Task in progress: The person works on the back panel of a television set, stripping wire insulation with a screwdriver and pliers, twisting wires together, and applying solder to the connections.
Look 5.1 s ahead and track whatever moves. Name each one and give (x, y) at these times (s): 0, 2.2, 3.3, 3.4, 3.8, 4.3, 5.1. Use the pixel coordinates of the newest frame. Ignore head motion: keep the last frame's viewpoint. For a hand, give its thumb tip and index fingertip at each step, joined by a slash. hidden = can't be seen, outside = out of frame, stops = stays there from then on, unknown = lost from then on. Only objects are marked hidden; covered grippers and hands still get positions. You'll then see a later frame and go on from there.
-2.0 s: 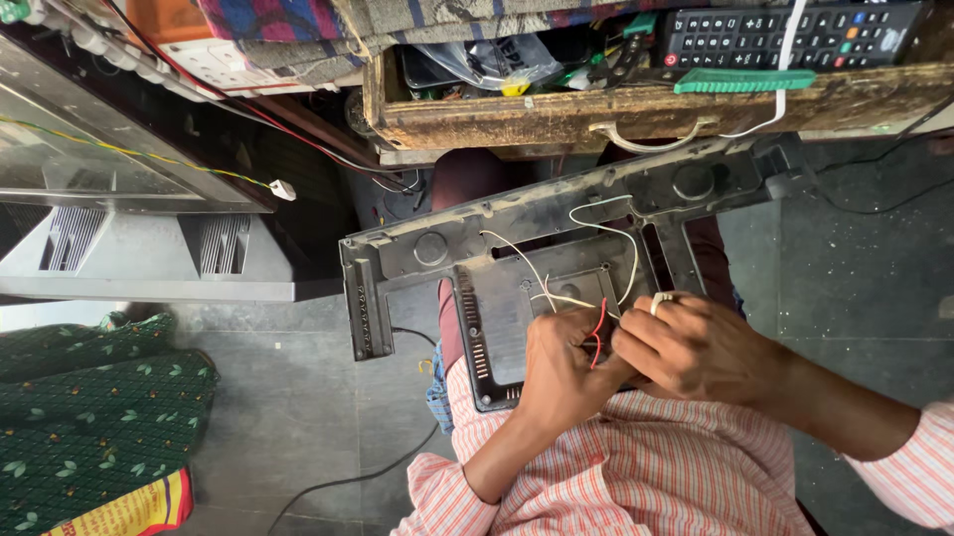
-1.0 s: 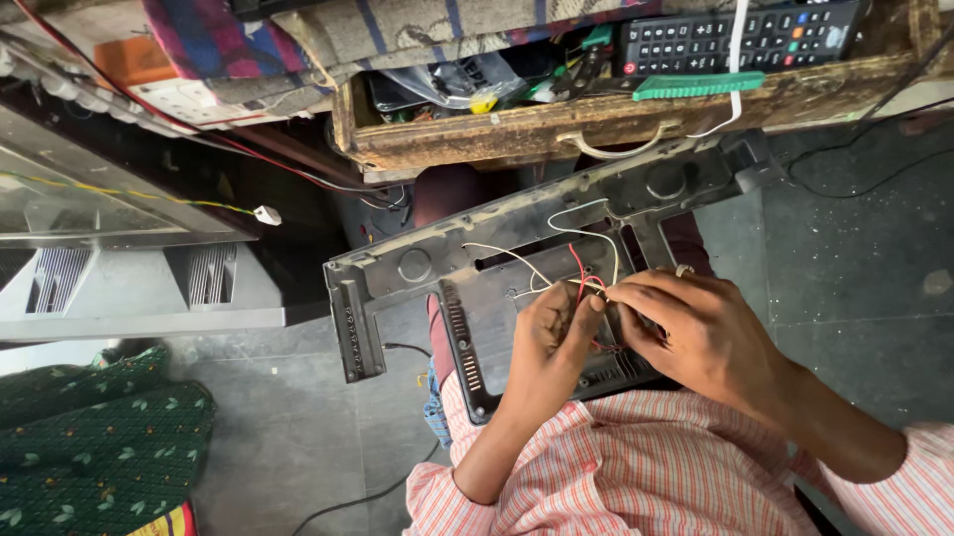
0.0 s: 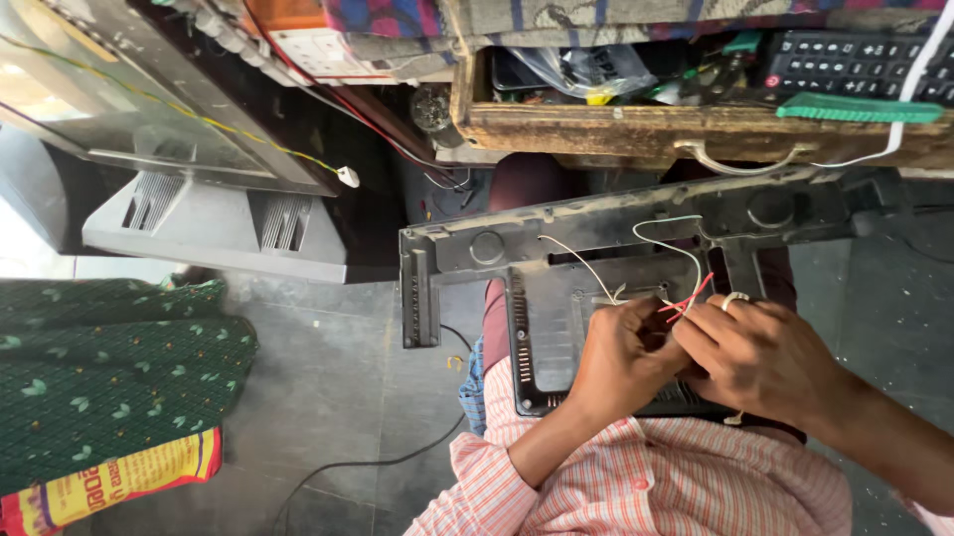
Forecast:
red and white wires: (674, 305) (700, 265) (686, 262) (688, 262) (689, 262) (691, 266) (722, 284)
red and yellow soldering iron: hidden hidden (822, 378) (823, 379) (815, 377) (815, 380) (789, 284)
short red wire piece: (698, 289) (678, 235) (664, 233) (665, 233) (666, 233) (674, 235) (710, 270)
left hand: (687, 333)/(673, 333) (707, 280)/(704, 294) (701, 269)/(705, 284) (703, 270)/(706, 285) (706, 270)/(705, 286) (709, 274)/(708, 288) (736, 319)/(731, 327)

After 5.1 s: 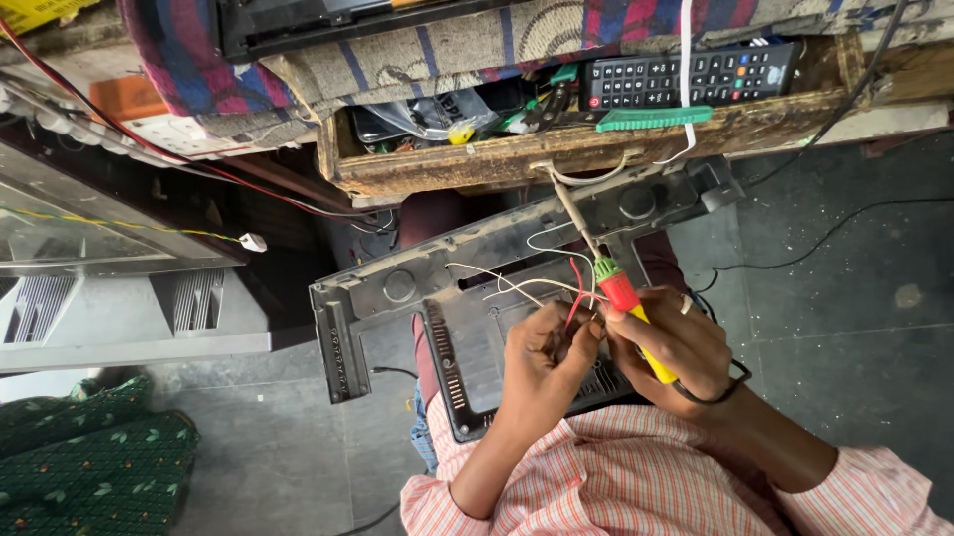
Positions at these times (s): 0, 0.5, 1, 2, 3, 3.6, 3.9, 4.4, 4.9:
red and white wires: (578, 298) (556, 305) (558, 316) (611, 267) stops
red and yellow soldering iron: (617, 290) (598, 310) (717, 290) (730, 307) (500, 151) (485, 219) (488, 205) (479, 188) (714, 272)
wooden drawer: (578, 131) (578, 131) (578, 131) (578, 131) (597, 96) (595, 131) (601, 106) stops
black remote control: (686, 77) (686, 77) (686, 77) (686, 77) (668, 71) (631, 112) (644, 105) stops
green-handled wire stripper: (611, 121) (611, 121) (611, 121) (611, 121) (611, 121) (611, 121) (611, 121) (540, 116) (551, 102)
short red wire piece: (578, 283) (567, 293) (557, 302) (638, 251) stops
left hand: (594, 327)/(594, 335) (599, 339)/(580, 352) (576, 328)/(574, 329) (765, 361)/(750, 322) (525, 159)/(507, 133) (515, 211)/(497, 184) (519, 204)/(501, 180) (504, 199)/(499, 166) (719, 304)/(718, 291)
right hand: (612, 319)/(615, 309) (599, 353)/(595, 333) (707, 324)/(710, 313) (689, 341)/(745, 298) (745, 101)/(751, 78) (706, 121)/(684, 91) (677, 77)/(662, 61) (615, 172)/(601, 142) (933, 59)/(903, 30)

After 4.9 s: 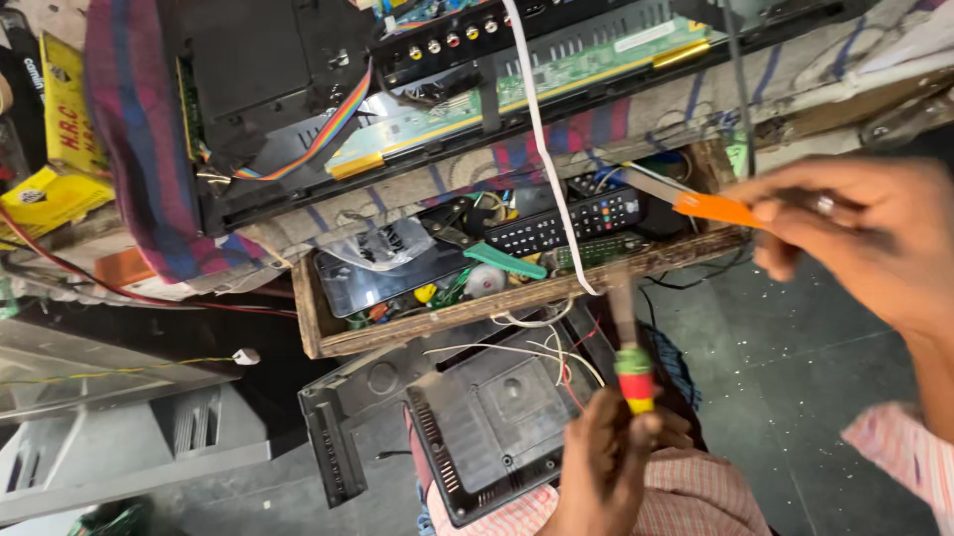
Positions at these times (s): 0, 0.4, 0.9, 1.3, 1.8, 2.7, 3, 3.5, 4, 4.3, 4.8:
orange-handled file: (698, 204) (713, 258) (678, 282) (687, 245) (674, 281) (691, 269) (687, 245) (685, 282) (687, 279) (690, 252) (699, 230)
left hand: (640, 414)/(642, 399) (650, 409)/(650, 413) (634, 408)/(645, 410) (627, 407)/(644, 405) (612, 400)/(640, 407) (601, 394)/(631, 411) (607, 397)/(636, 414) (610, 400)/(639, 419) (626, 394)/(638, 387) (620, 392)/(632, 385) (619, 391)/(628, 382)
right hand: (758, 214)/(734, 190) (726, 285)/(742, 263) (696, 287)/(692, 266) (694, 262)/(696, 244) (693, 288)/(690, 272) (693, 290)/(691, 275) (696, 283)/(698, 269) (684, 294)/(690, 273) (696, 284)/(700, 267) (697, 284)/(702, 262) (711, 277)/(710, 260)

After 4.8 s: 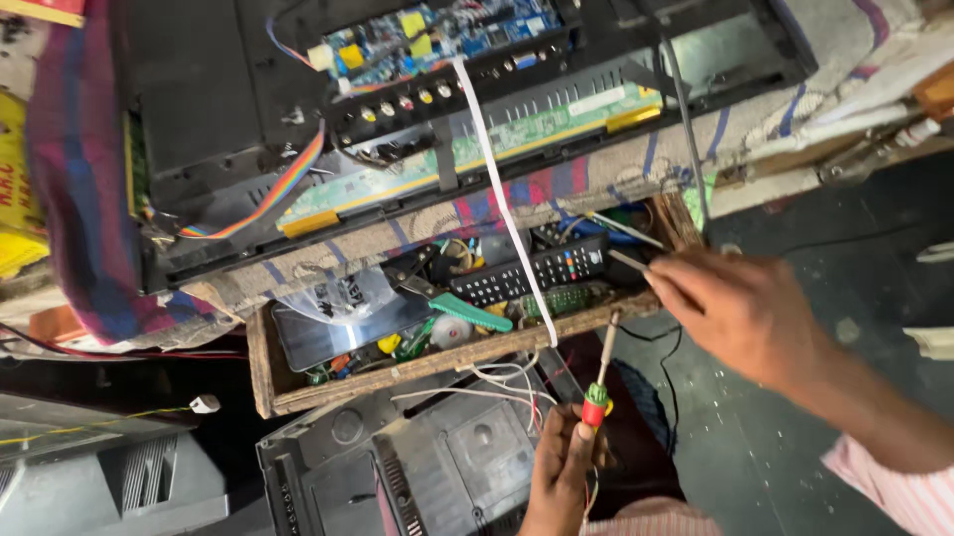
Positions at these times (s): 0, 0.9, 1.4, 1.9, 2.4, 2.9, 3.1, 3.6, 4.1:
red and yellow soldering iron: (593, 411) (592, 428) (599, 426) (634, 411) stops
orange-handled file: (641, 266) (640, 287) (633, 305) (686, 287) (647, 316) (642, 309) stops
left hand: (584, 427)/(593, 416) (602, 458)/(578, 450) (609, 451)/(599, 435) (637, 431)/(646, 412) (626, 424)/(644, 414) stops
right hand: (656, 311)/(654, 295) (664, 333)/(640, 318) (648, 328)/(641, 311) (680, 294)/(664, 263) (645, 326)/(633, 306) (633, 314)/(630, 300) (635, 318)/(629, 304) (632, 309)/(630, 297) (630, 319)/(623, 304)

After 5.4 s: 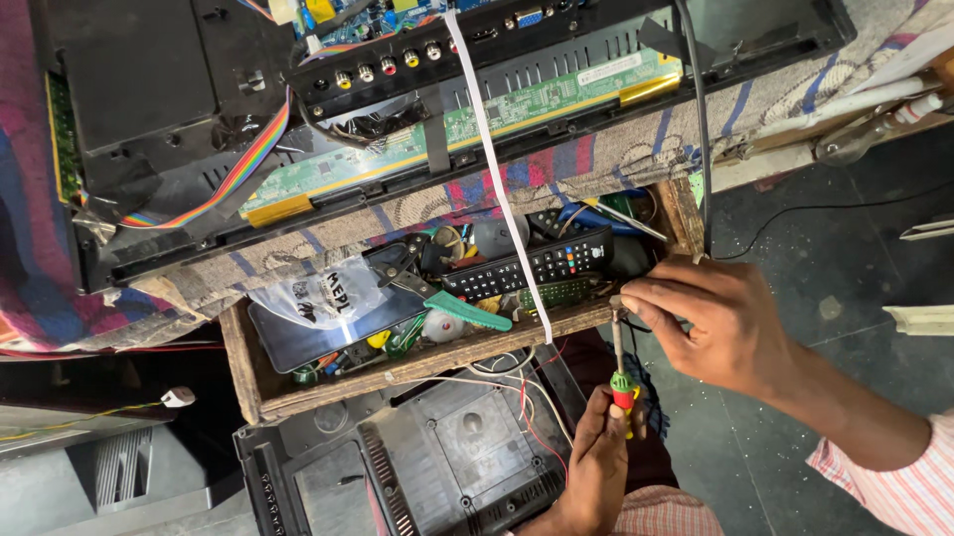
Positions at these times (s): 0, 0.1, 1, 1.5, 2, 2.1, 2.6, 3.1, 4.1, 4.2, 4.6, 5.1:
red and yellow soldering iron: (623, 396) (623, 397) (626, 400) (624, 397) (624, 402) (626, 404) (630, 400) (624, 397) (621, 402) (616, 407) (588, 401) outside
orange-handled file: (641, 304) (644, 304) (648, 307) (641, 307) (637, 310) (636, 308) (631, 294) (648, 313) (613, 255) hidden hidden hidden
left hand: (623, 407)/(636, 402) (623, 407)/(637, 402) (623, 409)/(636, 402) (621, 409)/(636, 397) (620, 416)/(637, 399) (620, 415)/(639, 400) (624, 415)/(641, 400) (623, 409)/(633, 402) (622, 418)/(635, 407) (618, 420)/(631, 407) (610, 429)/(607, 402) outside
right hand: (629, 303)/(630, 289) (630, 303)/(631, 291) (631, 302)/(632, 293) (626, 306)/(630, 299) (625, 305)/(627, 299) (624, 303)/(625, 296) (632, 297)/(628, 292) (631, 308)/(631, 300) (629, 277)/(601, 255) (613, 275)/(570, 255) (670, 423)/(645, 413) outside

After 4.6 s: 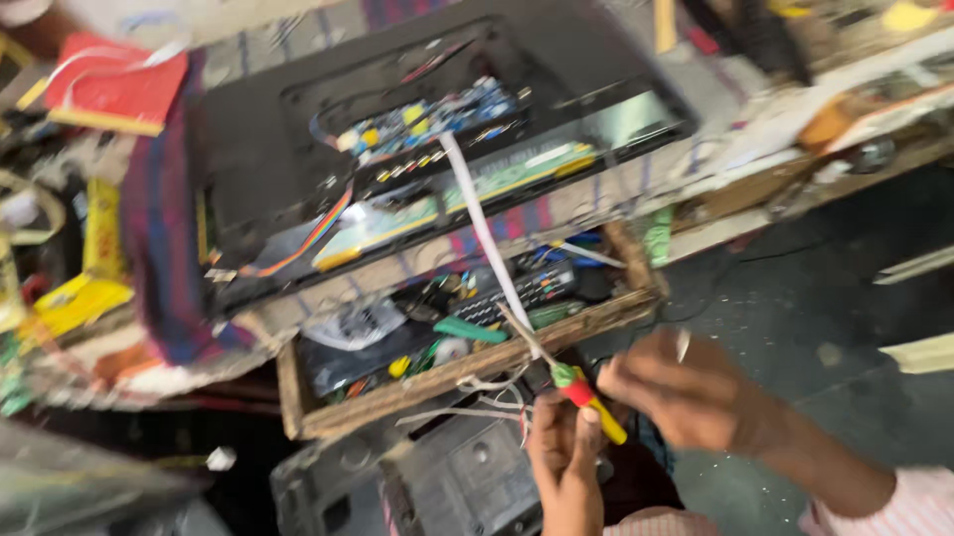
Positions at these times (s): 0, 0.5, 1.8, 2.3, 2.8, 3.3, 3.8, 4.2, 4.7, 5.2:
red and white wires: (514, 417) (514, 417) (511, 400) (519, 409) (520, 407) (501, 424) (494, 420) (517, 420) (505, 429) (475, 437)
red and yellow soldering iron: (575, 390) (869, 204) hidden hidden hidden hidden hidden hidden hidden hidden
left hand: (596, 410)/(591, 390) (854, 451)/(850, 392) (490, 423)/(497, 392) (522, 419)/(517, 406) (516, 412)/(512, 410) (471, 442)/(473, 427) (465, 429)/(481, 433) (509, 415)/(510, 425) (484, 447)/(488, 440) (450, 446)/(457, 448)
right hand: (633, 382)/(603, 363) (885, 243)/(904, 218) unknown

